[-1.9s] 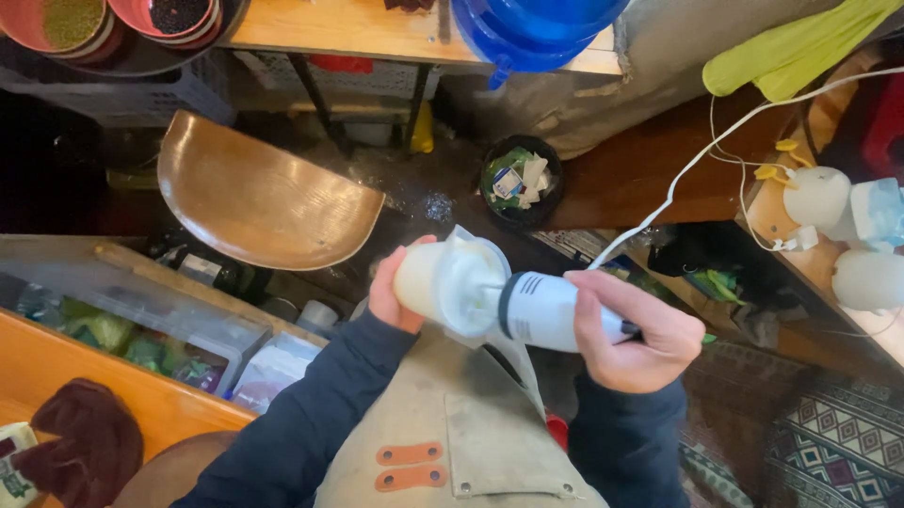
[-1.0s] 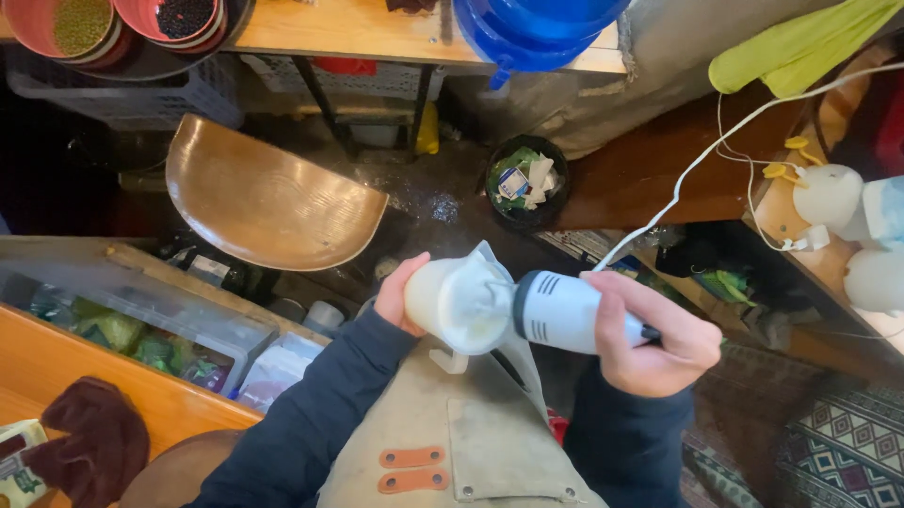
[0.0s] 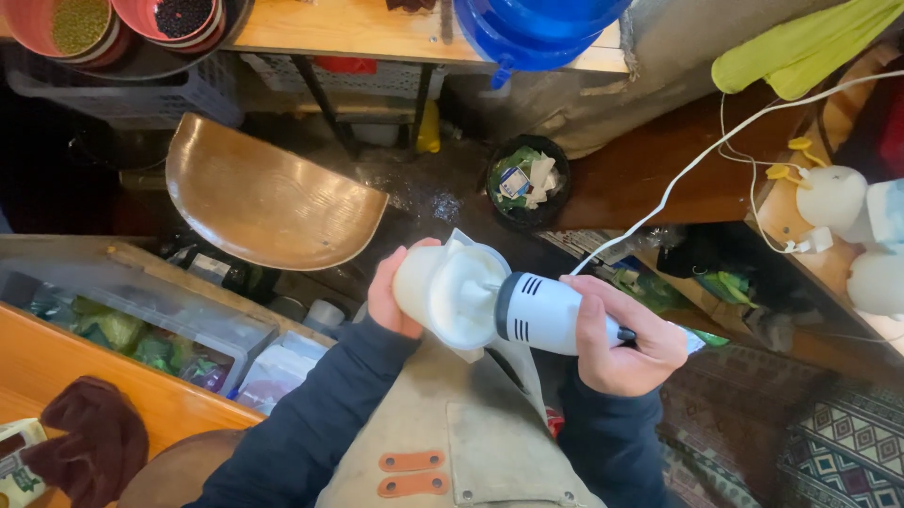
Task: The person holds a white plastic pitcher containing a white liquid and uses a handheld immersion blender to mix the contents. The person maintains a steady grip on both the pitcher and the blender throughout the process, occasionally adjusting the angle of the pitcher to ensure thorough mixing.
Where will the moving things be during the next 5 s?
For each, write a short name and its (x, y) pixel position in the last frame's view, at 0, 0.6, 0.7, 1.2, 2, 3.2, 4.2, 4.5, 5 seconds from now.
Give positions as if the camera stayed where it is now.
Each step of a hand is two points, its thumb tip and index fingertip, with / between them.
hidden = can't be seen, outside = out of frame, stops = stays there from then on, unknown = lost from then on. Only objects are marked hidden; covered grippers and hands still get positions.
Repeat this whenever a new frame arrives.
white electric hand mixer: (558, 316) (569, 317) (568, 317) (569, 317) (566, 311) (558, 303) (584, 315) (584, 313) (577, 321)
left hand: (402, 246)/(435, 238) (391, 248)/(431, 240) (391, 249)/(430, 240) (389, 250)/(430, 241) (388, 244)/(424, 232) (374, 247)/(407, 230) (407, 250)/(442, 249) stops
right hand: (590, 291)/(575, 286) (618, 295)/(591, 285) (618, 295)/(591, 284) (620, 294)/(590, 284) (611, 296)/(580, 281) (568, 298)/(569, 266) (591, 297)/(600, 276) (596, 290)/(602, 275) (588, 304)/(592, 283)

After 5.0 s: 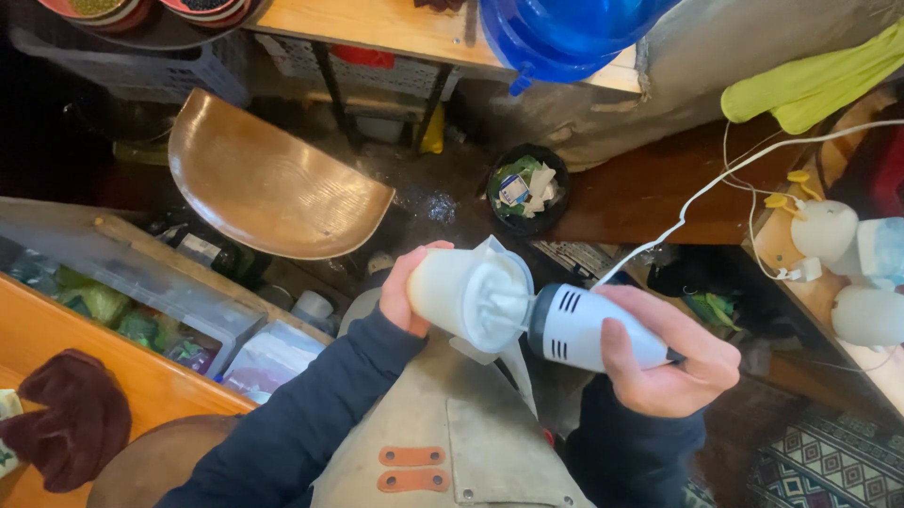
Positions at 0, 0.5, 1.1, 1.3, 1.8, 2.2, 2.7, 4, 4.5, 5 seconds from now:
white plastic pitcher: (470, 295) (471, 291) (473, 295) (473, 300) (471, 312) (469, 313) (469, 295) (465, 292) (462, 294) (473, 315)
white electric hand mixer: (593, 330) (597, 322) (586, 336) (601, 326) (579, 340) (596, 331) (589, 319) (576, 320) (574, 332) (589, 334)
left hand: (421, 248)/(450, 250) (419, 248)/(447, 248) (423, 250)/(453, 248) (427, 253)/(456, 251) (445, 252)/(474, 270) (439, 254)/(467, 268) (431, 241)/(461, 243) (418, 246)/(448, 244) (413, 249)/(443, 244) (441, 254)/(466, 275)
right hand: (607, 314)/(609, 293) (609, 301)/(616, 288) (598, 318)/(603, 298) (621, 311)/(622, 292) (586, 330)/(597, 303) (608, 309)/(614, 295) (591, 296)/(603, 290) (591, 305)/(598, 285) (589, 314)/(593, 294) (600, 316)/(605, 296)

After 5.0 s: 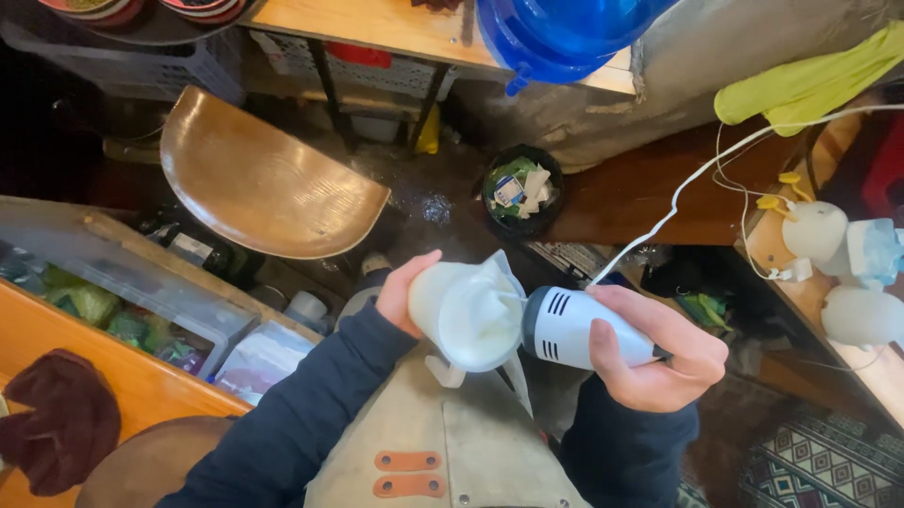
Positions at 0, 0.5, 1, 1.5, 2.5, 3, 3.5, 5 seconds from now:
white plastic pitcher: (469, 313) (472, 318) (471, 305) (463, 293) (460, 292) (456, 287) (460, 290) (466, 294)
white electric hand mixer: (586, 332) (573, 346) (590, 324) (605, 315) (581, 314) (572, 319) (573, 328) (580, 328)
left hand: (437, 252)/(462, 274) (451, 264)/(465, 300) (435, 249)/(463, 262) (412, 245)/(445, 247) (404, 250)/(434, 242) (400, 247)/(431, 240) (406, 249)/(435, 244) (414, 248)/(446, 249)
right hand: (598, 314)/(603, 294) (563, 346)/(574, 318) (609, 301)/(608, 290) (630, 287)/(626, 281) (611, 290)/(606, 280) (594, 302)/(592, 282) (587, 316)/(592, 291) (597, 314)/(598, 289)

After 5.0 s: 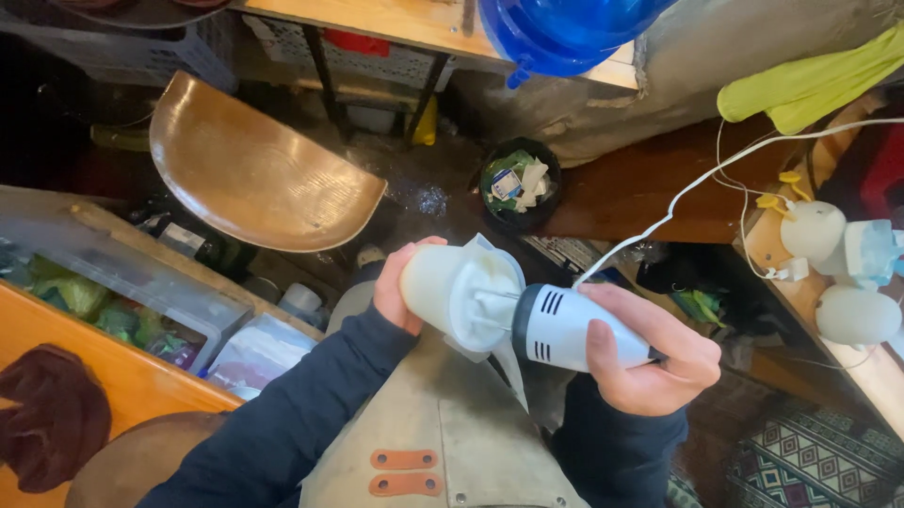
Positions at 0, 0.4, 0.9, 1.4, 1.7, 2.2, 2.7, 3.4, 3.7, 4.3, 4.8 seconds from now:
white electric hand mixer: (579, 330) (592, 325) (580, 333) (577, 330) (577, 329) (570, 319) (574, 319) (576, 318) (582, 318) (559, 314) (576, 306)
left hand: (410, 245)/(442, 246) (407, 244)/(443, 248) (407, 244)/(441, 247) (404, 242)/(438, 245) (406, 244)/(439, 245) (418, 245)/(452, 253) (426, 242)/(456, 245) (427, 238)/(458, 243) (427, 240)/(455, 243) (431, 244)/(457, 244) (433, 243)/(466, 244)
right hand: (596, 317)/(598, 291) (615, 310)/(615, 290) (597, 316)/(598, 294) (591, 312)/(593, 295) (590, 307)/(594, 292) (587, 304)/(589, 287) (592, 302)/(583, 288) (594, 301)/(588, 292) (588, 294)/(593, 288) (561, 286)/(568, 280) (588, 283)/(586, 275)

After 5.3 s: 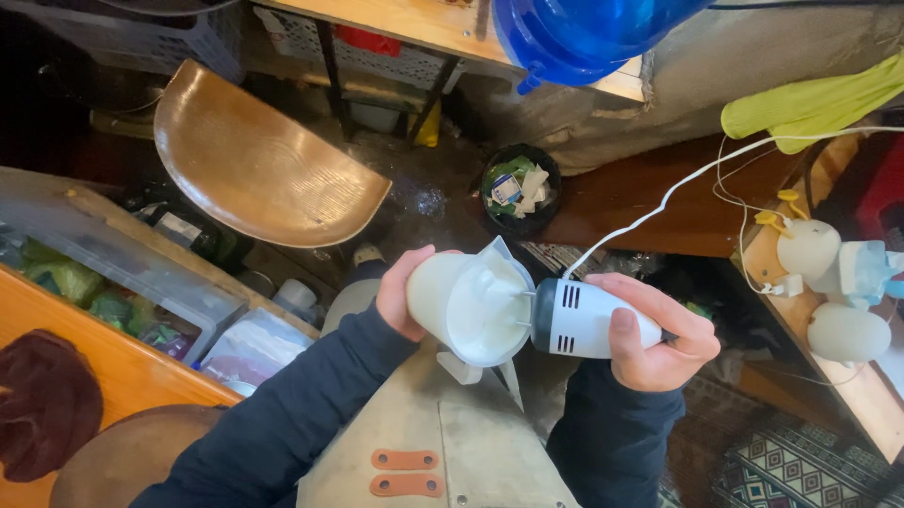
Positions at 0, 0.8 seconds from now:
left hand: (440, 243)/(470, 249) (425, 276)/(456, 284)
right hand: (613, 299)/(597, 285) (630, 313)/(610, 292)

